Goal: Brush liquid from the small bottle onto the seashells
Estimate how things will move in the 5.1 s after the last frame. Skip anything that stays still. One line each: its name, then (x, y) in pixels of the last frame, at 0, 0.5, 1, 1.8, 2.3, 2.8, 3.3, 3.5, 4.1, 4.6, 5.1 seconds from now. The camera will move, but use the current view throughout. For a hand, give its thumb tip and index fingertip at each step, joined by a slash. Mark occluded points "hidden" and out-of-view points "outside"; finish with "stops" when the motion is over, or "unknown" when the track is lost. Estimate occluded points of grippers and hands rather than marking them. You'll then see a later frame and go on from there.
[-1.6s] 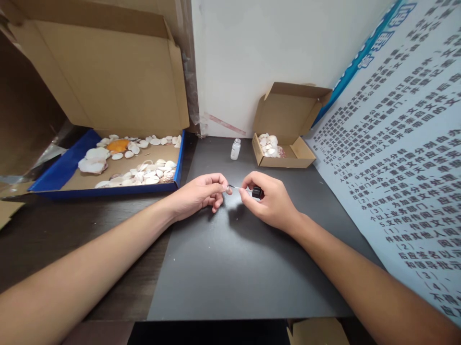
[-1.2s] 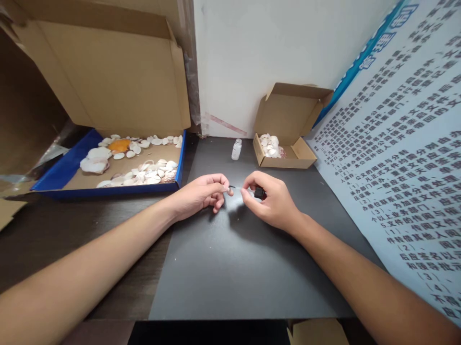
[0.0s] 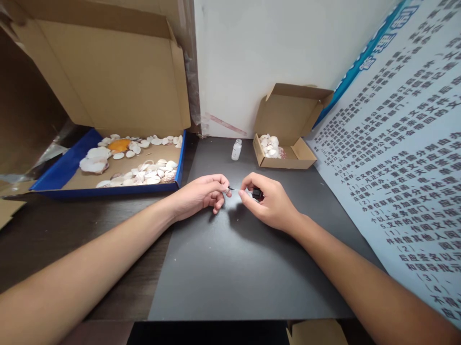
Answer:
small brush with black cap: (250, 193) (250, 193) (249, 190) (250, 190) (250, 192) (253, 187) (253, 189) (251, 193) (254, 191) (252, 189) (252, 181)
right hand: (243, 193)/(245, 194) (241, 193)/(243, 195) (242, 193)/(244, 193) (244, 190)/(245, 192) (244, 192)/(246, 193) (246, 190)/(247, 192) (247, 191)/(248, 192) (246, 192)/(247, 193) (249, 194)/(247, 194) (249, 192)/(244, 194) (239, 193)/(239, 181)

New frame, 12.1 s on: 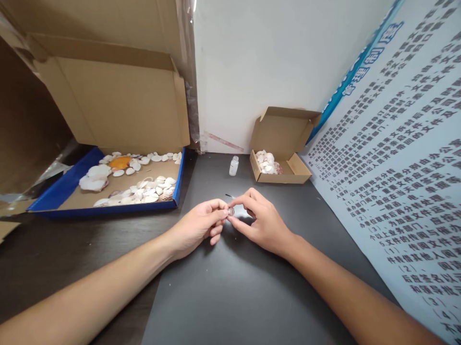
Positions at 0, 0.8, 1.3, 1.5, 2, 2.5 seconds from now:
right hand: (233, 218)/(229, 208) (244, 213)/(239, 211) (243, 210)/(239, 208) (240, 212)/(236, 210) (241, 210)/(239, 209) (243, 209)/(239, 208)

